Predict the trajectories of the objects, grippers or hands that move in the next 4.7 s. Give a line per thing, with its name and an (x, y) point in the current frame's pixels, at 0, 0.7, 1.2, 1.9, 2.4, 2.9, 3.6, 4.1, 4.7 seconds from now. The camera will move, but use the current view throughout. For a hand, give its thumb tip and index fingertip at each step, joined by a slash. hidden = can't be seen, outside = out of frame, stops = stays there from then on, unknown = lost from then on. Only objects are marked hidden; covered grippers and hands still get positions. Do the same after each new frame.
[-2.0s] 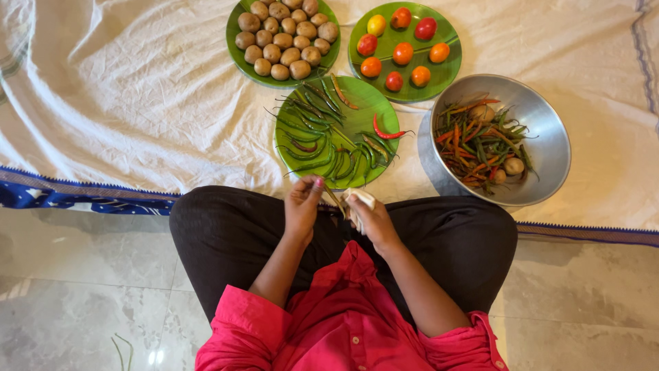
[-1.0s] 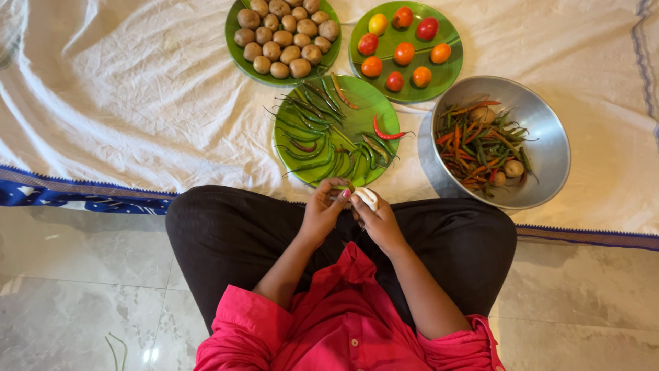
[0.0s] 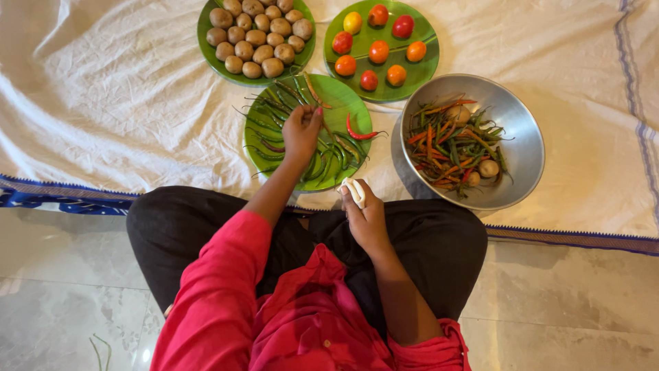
small folded white cloth: (353, 192) (361, 184) (358, 180) (347, 188) hidden hidden (358, 184) (332, 200) (333, 193)
small green chili: hidden hidden hidden hidden hidden hidden (320, 149) (331, 183) (331, 183)
left hand: (320, 109)/(318, 112) (326, 76)/(318, 79) (324, 77)/(315, 81) (413, 89)/(411, 81) (438, 130)/(440, 126) (437, 141)/(440, 139) (313, 169)/(311, 160) (318, 196)/(324, 189) (320, 202)/(320, 193)
right hand: (344, 189)/(341, 189) (350, 179)/(351, 180) (348, 174)/(350, 175) (343, 190)/(343, 182) (352, 187)/(354, 181) (358, 186)/(360, 178) (355, 180)/(350, 172) (335, 190)/(322, 181) (321, 199)/(318, 184)

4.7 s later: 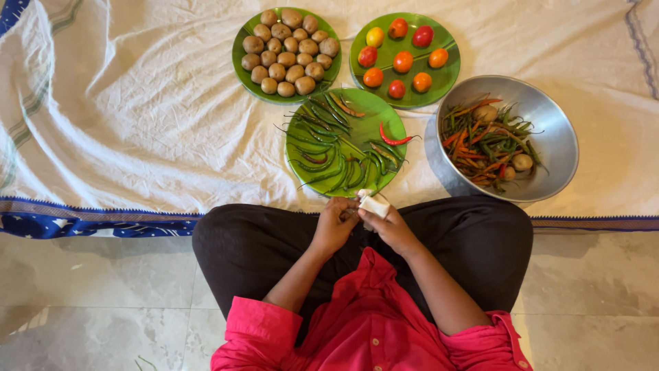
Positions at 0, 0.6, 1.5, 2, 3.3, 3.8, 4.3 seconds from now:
small folded white cloth: (373, 205) (369, 208) (408, 188) (370, 200) (372, 202) (362, 213) (363, 211)
small green chili: (369, 196) (364, 199) (362, 204) (361, 191) hidden (340, 204) (338, 204)
left hand: (359, 214)/(358, 206) (357, 213)/(362, 208) (359, 209)/(362, 207) (361, 210)/(357, 201) (365, 222)/(363, 218) (350, 204)/(349, 200) (347, 197)/(340, 201)
right hand: (362, 211)/(357, 198) (361, 209)/(352, 198) (399, 181)/(398, 184) (366, 198)/(356, 199) (365, 201)/(359, 202) (351, 217)/(348, 207) (353, 213)/(350, 208)

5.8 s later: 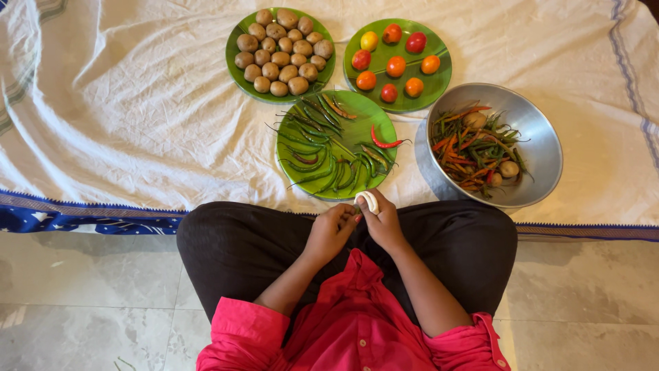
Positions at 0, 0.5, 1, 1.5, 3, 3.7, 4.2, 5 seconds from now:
small folded white cloth: (368, 202) (367, 199) (368, 197) (356, 203) (353, 211) (368, 203) (368, 200) (376, 194)
small green chili: (356, 209) (349, 200) (355, 210) hidden (336, 204) (329, 111) (340, 97) (336, 106)
left hand: (357, 218)/(353, 213) (347, 208)/(352, 208) (353, 215)/(356, 218) (347, 211)/(349, 211) (346, 205)/(340, 202) (334, 107)/(330, 107) (341, 96)/(335, 94) (423, 148)/(417, 140)
right hand: (360, 198)/(359, 198) (370, 196)/(357, 191) (361, 195)/(356, 197) (348, 206)/(340, 201) (356, 218)/(351, 200) (368, 207)/(367, 198) (368, 204)/(367, 193) (371, 212)/(373, 207)

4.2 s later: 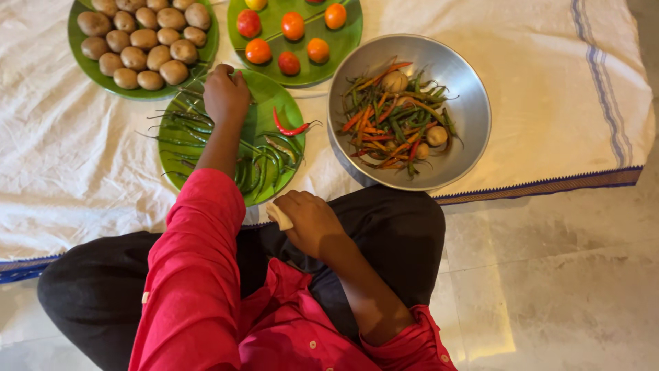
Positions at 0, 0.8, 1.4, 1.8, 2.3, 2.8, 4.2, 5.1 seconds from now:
small folded white cloth: (279, 215) (288, 206) (294, 199) (256, 226) (259, 226) (259, 217) (257, 223) (273, 209)
orange-red chili with darker end: hidden hidden (304, 163) (250, 213) (253, 229) (258, 230) (254, 211) (256, 226)
left hand: (239, 72)/(231, 70) (348, 128)/(341, 117) (277, 181)/(274, 175) (249, 237)/(253, 221) (259, 230)/(262, 230) (265, 230)/(266, 227) (251, 234)/(258, 229) (255, 240)/(270, 239)
right hand: (280, 220)/(277, 208) (289, 225)/(291, 219) (282, 205)/(289, 178) (246, 234)/(241, 210) (246, 230)/(253, 224) (247, 218)/(254, 212) (247, 228)/(244, 223) (264, 203)/(256, 198)

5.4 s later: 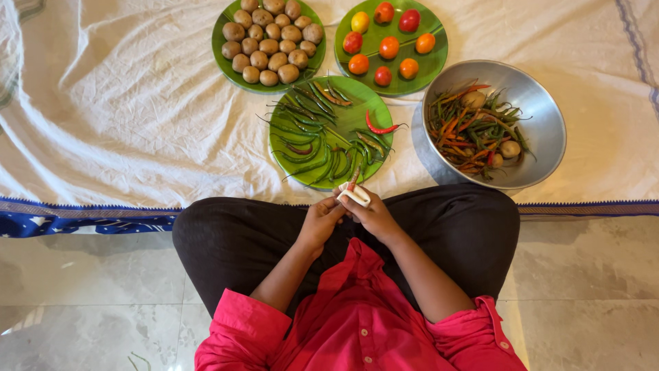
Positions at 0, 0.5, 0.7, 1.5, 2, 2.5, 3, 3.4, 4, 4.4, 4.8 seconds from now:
small folded white cloth: (354, 195) (369, 184) (374, 180) (357, 198) (386, 177) (386, 182) (382, 184) (375, 185) stops
orange-red chili with darker end: (351, 187) (355, 197) (358, 197) (357, 189) (360, 190) (377, 119) (374, 115) (385, 113) stops
curved bright red chili: (377, 130) (377, 130) (377, 130) (377, 130) (377, 130) (377, 130) (377, 130) (386, 129) (390, 130) (384, 132) (384, 127)
left hand: (346, 205)/(351, 204) (352, 208)/(355, 207) (353, 208)/(356, 209) (344, 208)/(349, 204) (346, 201)/(350, 199) (358, 124)/(359, 120) (358, 116)/(358, 106) (381, 136)/(381, 127) (374, 128)/(381, 126) (369, 132)/(383, 126) (363, 131)/(378, 116)
right hand: (343, 198)/(336, 193) (359, 182)/(355, 183) (363, 177)/(361, 181) (344, 200)/(340, 199) (374, 175)/(371, 175) (378, 187)/(382, 172) (371, 186)/(375, 174) (368, 192)/(371, 176) stops

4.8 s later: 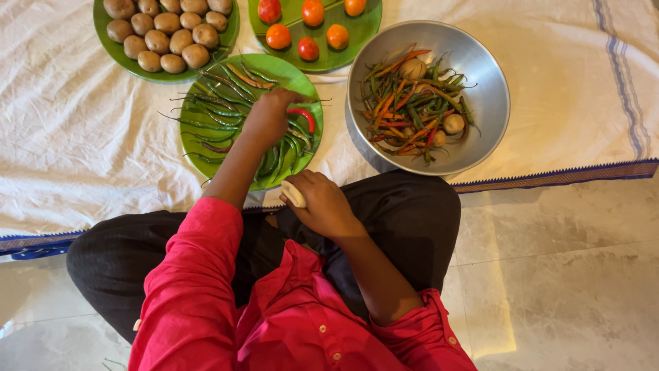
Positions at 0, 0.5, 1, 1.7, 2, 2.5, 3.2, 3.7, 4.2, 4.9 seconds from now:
small folded white cloth: (292, 194) (293, 195) (290, 194) (289, 193) (289, 196) (284, 180) (284, 212) (295, 199) (284, 203) (301, 183)
left hand: (287, 120)/(303, 100) (293, 114)/(297, 96) (306, 114)/(300, 100) (298, 118)/(299, 109) (314, 105)/(313, 96) (419, 115)/(424, 107) (420, 135)/(421, 131) (256, 195)/(254, 193) (257, 218)/(259, 201) (267, 215)/(266, 210)
right hand: (282, 199)/(286, 184) (283, 200)/(287, 185) (283, 200)/(285, 182) (281, 199)/(283, 183) (283, 202)/(284, 184) (294, 206)/(293, 190) (286, 218)/(284, 204) (280, 195)/(275, 193) (274, 201)/(269, 194) (296, 175)/(290, 172)

